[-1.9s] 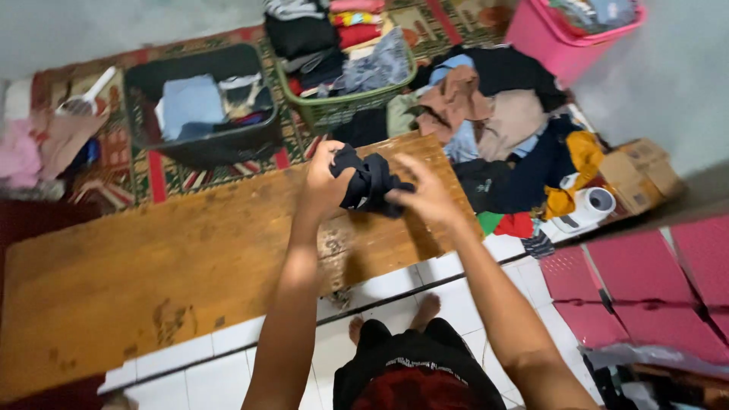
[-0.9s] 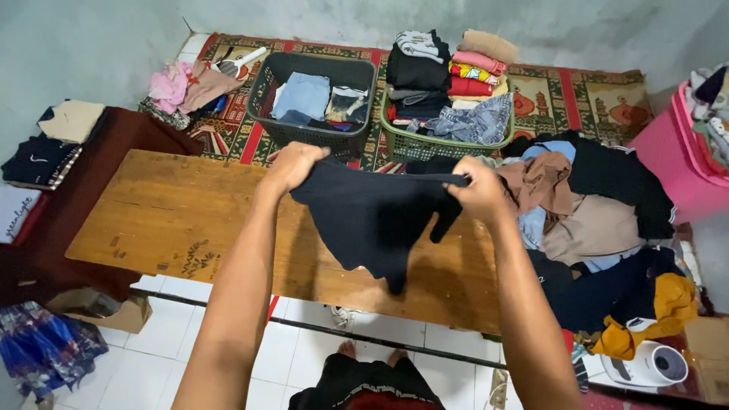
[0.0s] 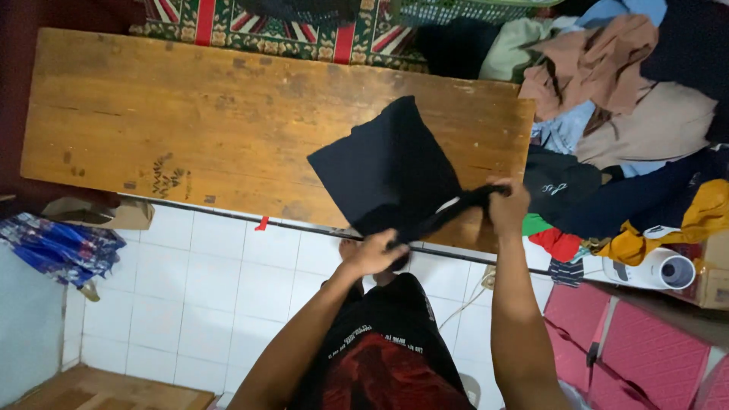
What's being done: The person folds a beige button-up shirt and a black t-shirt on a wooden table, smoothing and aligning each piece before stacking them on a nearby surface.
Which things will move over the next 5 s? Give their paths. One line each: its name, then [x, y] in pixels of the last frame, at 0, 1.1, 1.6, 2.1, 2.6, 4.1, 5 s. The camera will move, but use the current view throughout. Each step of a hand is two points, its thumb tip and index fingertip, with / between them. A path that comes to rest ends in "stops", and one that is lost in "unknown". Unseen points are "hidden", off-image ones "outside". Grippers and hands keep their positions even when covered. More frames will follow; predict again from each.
black t-shirt: [393, 177] [406, 184] [412, 208] [372, 235] [395, 125] [270, 38] [319, 123]
left hand: [400, 249]/[398, 238] [346, 232]/[346, 228] [372, 250]/[386, 236] [355, 167]/[362, 155] [293, 1]/outside outside [196, 139]/[193, 121]
right hand: [494, 194]/[492, 182] [368, 221]/[370, 225] [381, 244]/[385, 247] [389, 271]/[395, 249] [575, 157]/[579, 131] [499, 99]/[501, 57] [450, 206]/[454, 186]

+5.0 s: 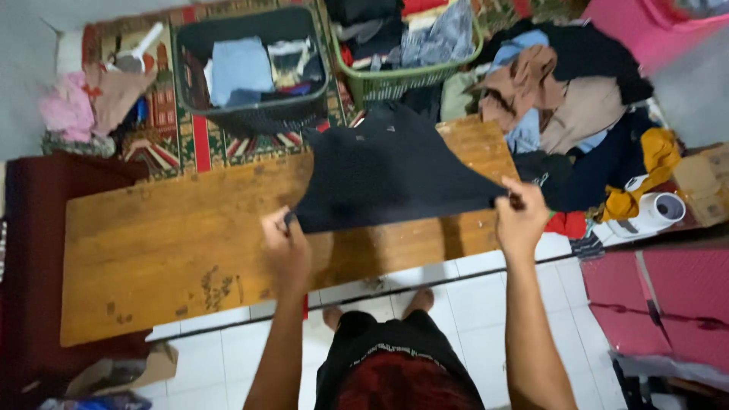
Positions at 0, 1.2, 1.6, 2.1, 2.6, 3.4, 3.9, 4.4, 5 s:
black t-shirt: [387, 173] [394, 147] [378, 118] [350, 160] [366, 226] [424, 134] [363, 142] [328, 208] [314, 224]
left hand: [291, 221]/[287, 208] [265, 135]/[281, 124] [243, 57]/[260, 44] [270, 211]/[263, 204] [321, 299]/[326, 283] [342, 201]/[347, 189] [308, 243]/[314, 259] [257, 288]/[263, 292] [239, 301]/[239, 303]
right hand: [504, 197]/[503, 180] [526, 130]/[504, 116] [506, 39]/[490, 21] [476, 182]/[478, 180] [458, 260]/[451, 252] [525, 62]/[525, 52] outside/[352, 6] [261, 208]/[251, 192] [393, 265]/[398, 268]

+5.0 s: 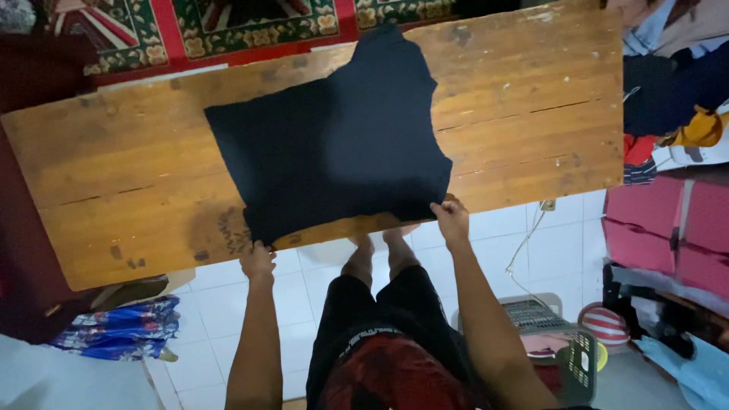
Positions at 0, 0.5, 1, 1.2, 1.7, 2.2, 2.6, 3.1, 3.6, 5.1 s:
left hand: [260, 242]/[259, 242] [263, 246]/[266, 249] [255, 248]/[258, 252] [256, 241]/[241, 239] [282, 199]/[257, 180] [277, 123]/[249, 104] [283, 119]/[250, 97] [266, 150]/[246, 128] [264, 193]/[244, 173] [294, 246]/[290, 233]
right hand: [434, 201]/[439, 205] [434, 222]/[443, 216] [420, 248]/[425, 244] [430, 224]/[433, 223] [416, 172]/[426, 146] [369, 100]/[373, 63] [365, 87]/[374, 53] [380, 120]/[384, 92] [400, 160]/[402, 134] [420, 232]/[424, 223]

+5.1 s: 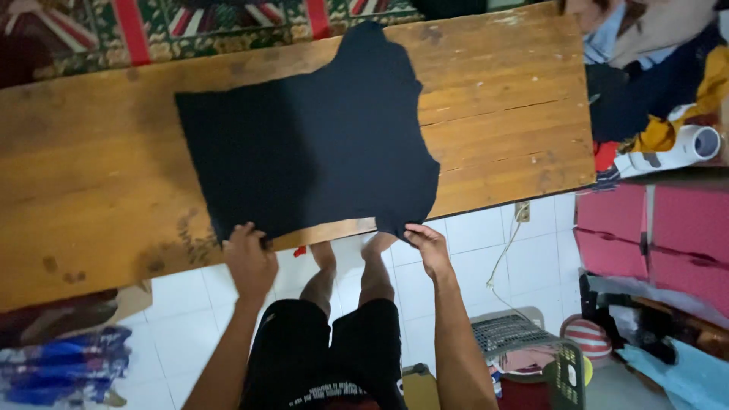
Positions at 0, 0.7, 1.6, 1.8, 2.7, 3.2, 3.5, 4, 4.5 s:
black t-shirt: [313, 148] [316, 152] [313, 131] [311, 127] [311, 127] [317, 128] [314, 130] [315, 150] [313, 151]
left hand: [271, 253]/[266, 239] [249, 259]/[246, 252] [220, 185]/[206, 176] [214, 183]/[197, 171] [226, 184]/[204, 165] [273, 197]/[256, 176] [267, 194]/[251, 174] [289, 198]/[273, 176] [372, 153]/[368, 135]
right hand: [404, 238]/[409, 229] [425, 224]/[421, 217] [407, 112]/[410, 93] [400, 127]/[416, 99] [424, 138]/[427, 126] [382, 169]/[380, 148] [376, 182]/[386, 157] [404, 188]/[411, 172] [403, 126]/[400, 119]

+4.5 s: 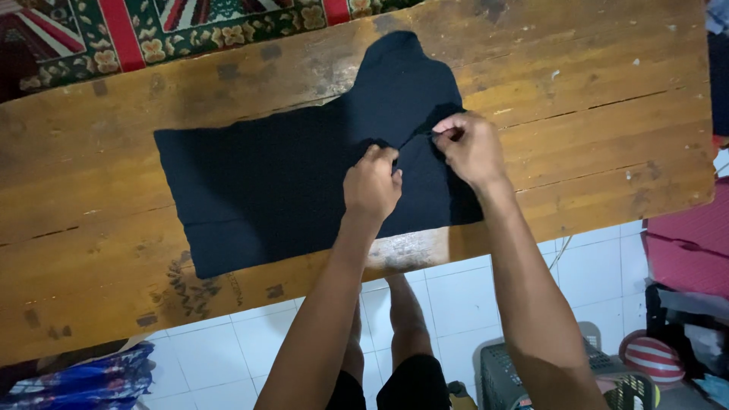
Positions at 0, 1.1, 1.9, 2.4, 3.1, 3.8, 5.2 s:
black t-shirt: [321, 177] [328, 179] [359, 185] [361, 184] [362, 218] [356, 209] [364, 208]
left hand: [397, 175]/[392, 152] [406, 212]/[404, 183] [260, 231]/[227, 209] [236, 153]/[227, 143] [224, 238]/[228, 234] [432, 219]/[430, 198] [433, 210]/[441, 207]
right hand: [440, 140]/[436, 129] [416, 213]/[412, 182] [472, 164]/[474, 150] [462, 74]/[465, 62] [490, 210]/[501, 206] [473, 202]/[477, 194] [496, 213]/[503, 215]

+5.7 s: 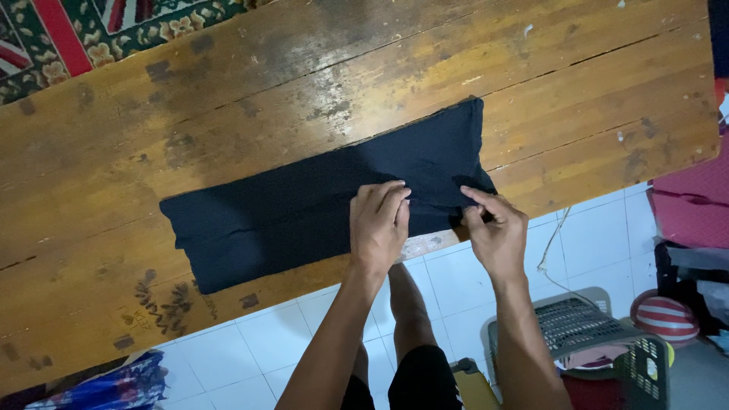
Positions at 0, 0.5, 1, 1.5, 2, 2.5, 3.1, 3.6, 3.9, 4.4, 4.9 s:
black t-shirt: [330, 203] [330, 200] [334, 200] [334, 197] [327, 201] [329, 199] [342, 189] [347, 191] [344, 192] [375, 174] [396, 169]
left hand: [406, 189]/[404, 187] [403, 175]/[400, 162] [343, 185]/[319, 159] [240, 228]/[213, 196] [193, 249]/[193, 241] [232, 223]/[197, 196] [242, 221]/[207, 193] [220, 254]/[189, 255] [214, 242]/[195, 233] [299, 271]/[281, 201] [346, 209]/[325, 172]
right hand: [469, 209]/[462, 191] [465, 155]/[468, 139] [405, 164]/[405, 129] [419, 157]/[411, 114] [424, 158]/[410, 116] [418, 167]/[437, 107] [336, 214]/[330, 178] [231, 250]/[216, 218] [233, 247]/[215, 218] [360, 201]/[313, 199] [411, 192]/[377, 173]

